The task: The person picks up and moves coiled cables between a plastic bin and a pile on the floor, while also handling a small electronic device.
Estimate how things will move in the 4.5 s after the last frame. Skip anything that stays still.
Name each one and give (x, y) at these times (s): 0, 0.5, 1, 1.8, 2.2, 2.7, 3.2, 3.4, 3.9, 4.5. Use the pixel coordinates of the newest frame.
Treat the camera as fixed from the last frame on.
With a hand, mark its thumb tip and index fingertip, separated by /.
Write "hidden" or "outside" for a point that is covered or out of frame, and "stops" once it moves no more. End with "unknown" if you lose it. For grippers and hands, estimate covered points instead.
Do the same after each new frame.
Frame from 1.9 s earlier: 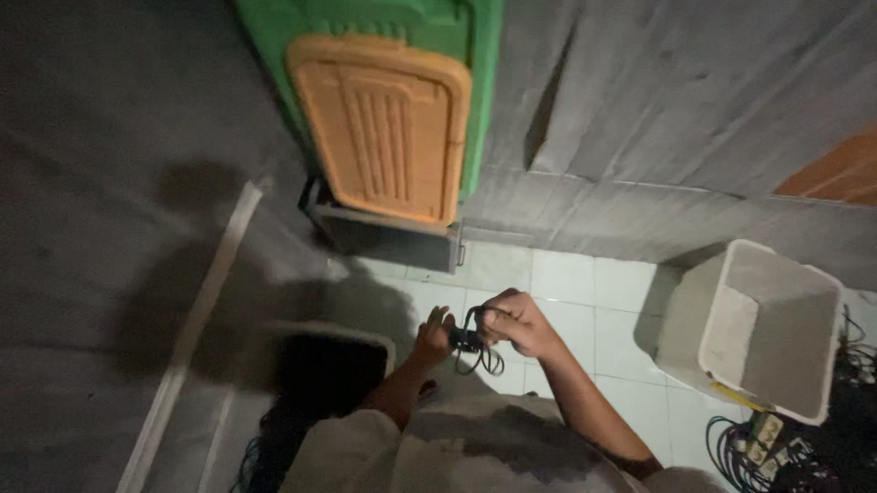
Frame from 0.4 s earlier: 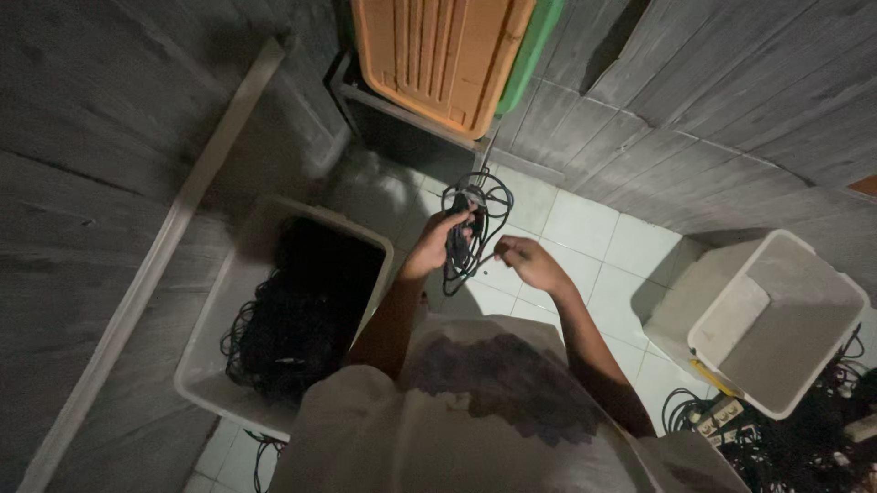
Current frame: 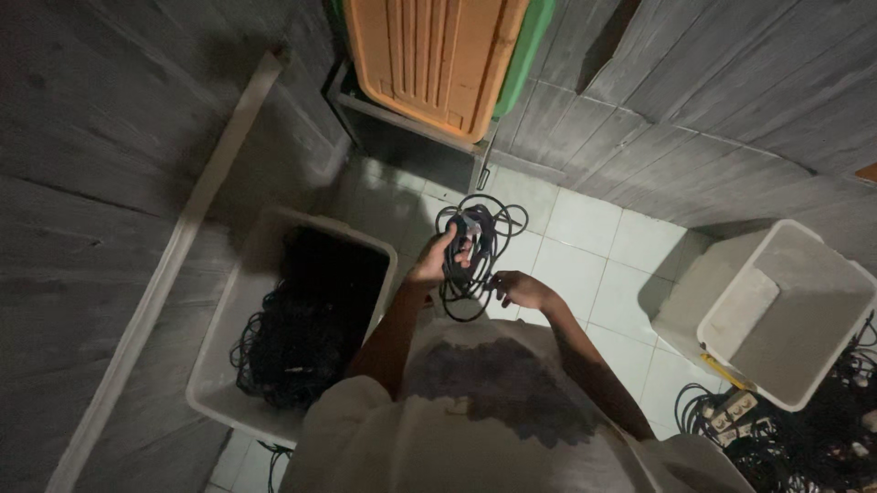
coiled black cable: (476, 252) (484, 262) (477, 253) (473, 265) (480, 263) (492, 266) (488, 248) (481, 245) (472, 257) (502, 268)
left hand: (451, 223)/(470, 234) (450, 226)/(480, 244) (442, 223)/(470, 241) (493, 245)/(490, 273) (494, 255)/(480, 256) (505, 239)/(487, 227) (467, 248)/(443, 219) (457, 242)/(444, 212) (462, 260)/(467, 230) (490, 276)/(483, 245)
right hand: (499, 285)/(491, 283) (498, 273)/(485, 284) (514, 254)/(503, 264) (503, 223)/(503, 224) (494, 261)/(494, 246) (496, 257)/(492, 245) (502, 240)/(507, 229) (496, 240)/(505, 225) (486, 252)/(483, 225) (513, 257)/(507, 256)

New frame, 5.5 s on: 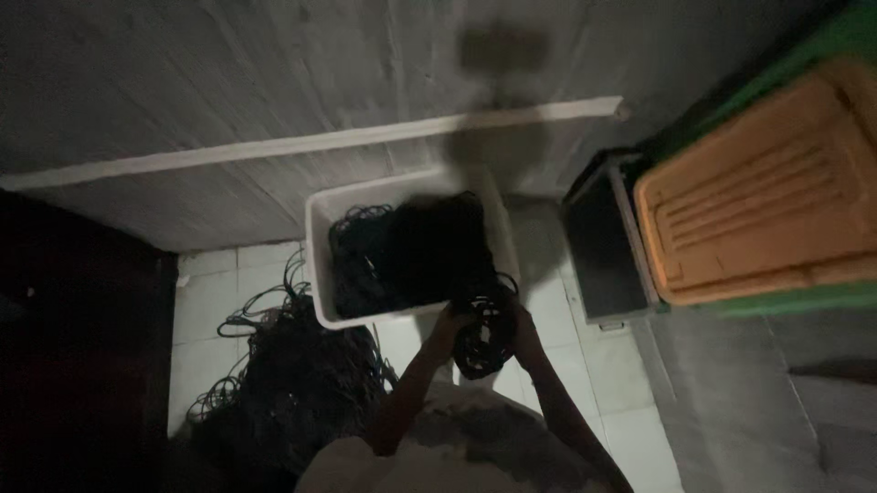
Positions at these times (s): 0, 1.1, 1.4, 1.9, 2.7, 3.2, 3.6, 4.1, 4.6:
coiled black cable: (484, 329) (467, 111) (460, 147) (469, 208) (475, 233) (469, 238) (449, 204) (449, 204) hidden
left hand: (472, 315)/(477, 302) (466, 225)/(453, 214) (463, 247)/(450, 241) (466, 260)/(451, 255) (480, 281)/(466, 268) (477, 282)/(463, 268) (470, 290)/(461, 280) (463, 270)/(453, 258) (456, 243)/(446, 225)
right hand: (514, 299)/(493, 294) (488, 210)/(485, 206) (484, 228)/(480, 224) (484, 243)/(481, 247) (478, 275)/(484, 270) (473, 273)/(481, 259) (475, 272)/(479, 251) (475, 259)/(484, 237) (474, 220)/(478, 199)

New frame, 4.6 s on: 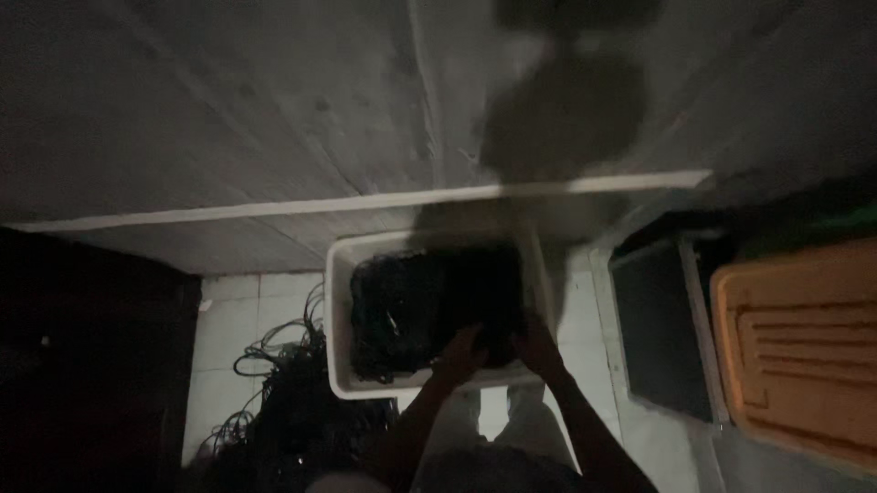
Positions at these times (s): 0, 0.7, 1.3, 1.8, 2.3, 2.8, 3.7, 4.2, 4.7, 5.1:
left hand: (486, 350)/(478, 324) (495, 308)/(475, 277) (531, 354)/(499, 328) (499, 420)/(460, 401) outside outside (317, 437)/(307, 432) (327, 424)/(311, 416) (338, 423)/(312, 410) (340, 420)/(311, 412)
right hand: (510, 330)/(518, 304) (535, 286)/(542, 236) (557, 325)/(550, 278) (518, 388)/(499, 344) (433, 475)/(414, 435) (350, 463)/(340, 437) (370, 474)/(355, 446) (389, 471)/(374, 443) (406, 461)/(388, 440) (408, 447)/(391, 429)

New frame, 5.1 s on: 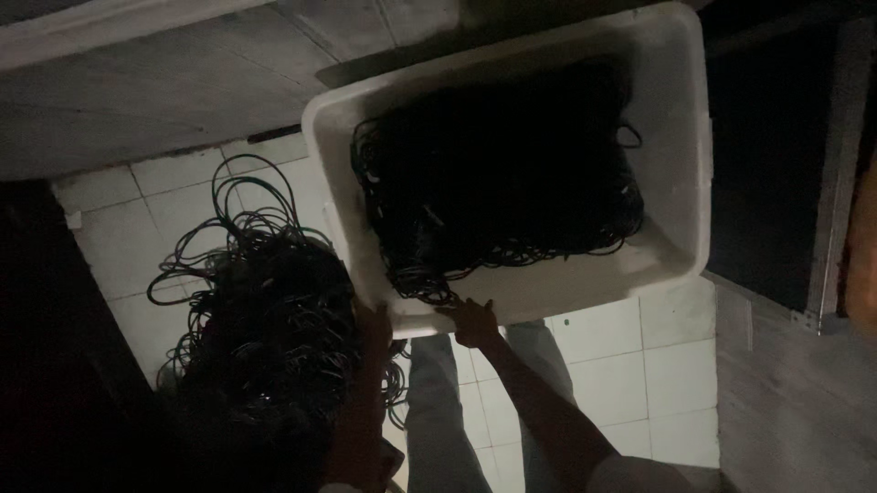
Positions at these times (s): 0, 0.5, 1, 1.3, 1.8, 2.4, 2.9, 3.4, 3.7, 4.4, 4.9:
large white plastic bin: (514, 175) (496, 170) (473, 180) (382, 150) stops
left hand: (385, 297)/(350, 286) (376, 303)/(340, 284) (409, 306)/(391, 284) (414, 307)/(397, 287) (327, 345)/(289, 310) outside outside outside outside outside outside
right hand: (460, 327)/(440, 307) (448, 319)/(440, 304) (439, 321)/(438, 300) (450, 316)/(451, 287) (333, 353)/(326, 296) outside outside outside outside outside outside

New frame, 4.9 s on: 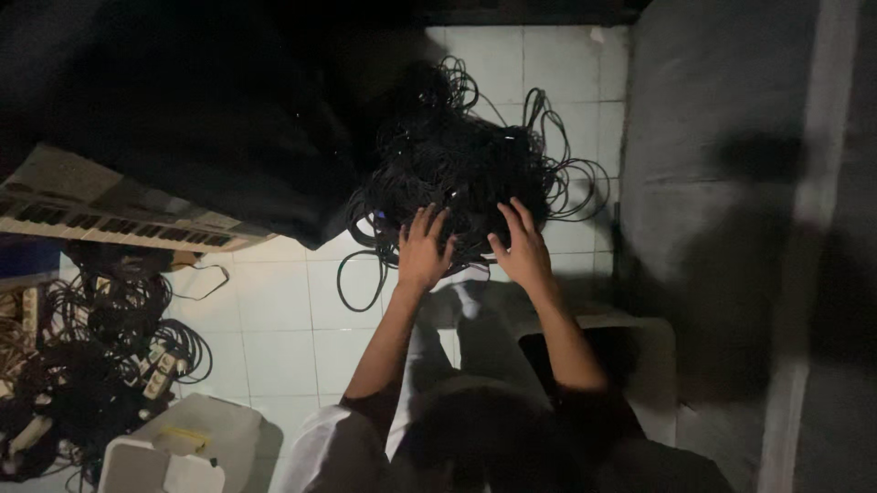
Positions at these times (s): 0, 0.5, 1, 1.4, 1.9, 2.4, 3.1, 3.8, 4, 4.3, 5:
coiled black cable: hidden hidden hidden (462, 236) (477, 232) (492, 257) (478, 280) (444, 251) (446, 250) (457, 258) (461, 242)
left hand: (453, 240)/(445, 209) (455, 233)/(442, 200) (457, 246)/(440, 217) (464, 245)/(443, 219) (473, 239)/(477, 240) (496, 287)/(502, 284) (470, 277)/(470, 249) (461, 246)/(431, 205) (463, 242)/(437, 200) (462, 245)/(446, 216) (456, 237)/(437, 202)
right hand: (490, 236)/(502, 204) (479, 224)/(487, 193) (470, 234)/(474, 205) (470, 248)/(471, 219) (484, 232)/(477, 223) (514, 235)/(503, 235) (499, 260)/(494, 270) (434, 241)/(432, 248) (435, 242)/(431, 249) (471, 247)/(458, 245) (495, 231)/(492, 222)

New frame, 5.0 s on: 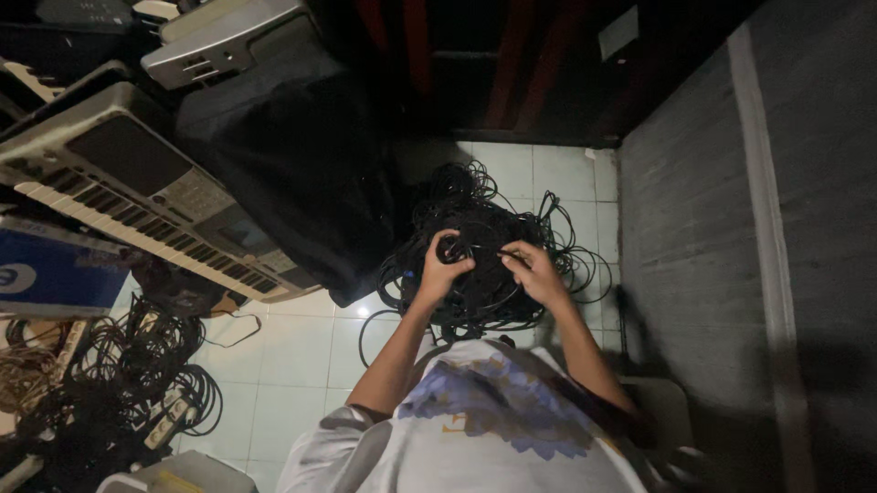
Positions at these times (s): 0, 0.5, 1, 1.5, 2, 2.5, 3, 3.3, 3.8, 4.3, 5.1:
coiled black cable: (477, 270) (469, 255) (464, 253) (463, 268) (466, 266) (468, 283) (481, 269) (481, 270) (482, 268) (485, 258) (490, 251)
left hand: (474, 264)/(459, 237) (458, 255)/(453, 230) (464, 267)/(462, 239) (458, 277)/(470, 254) (455, 279)/(470, 254) (463, 295)/(463, 261) (474, 284)/(467, 267) (469, 277)/(466, 261) (472, 269)/(470, 257) (469, 267)/(461, 240) (476, 286)/(469, 250)
right hand: (504, 261)/(500, 255) (493, 264)/(491, 244) (478, 268)/(486, 231) (476, 280)/(473, 227) (472, 283)/(465, 247) (479, 296)/(473, 271) (495, 269)/(498, 253) (491, 273)/(490, 267) (492, 275)/(495, 273) (503, 251)/(498, 250) (518, 231)/(513, 241)

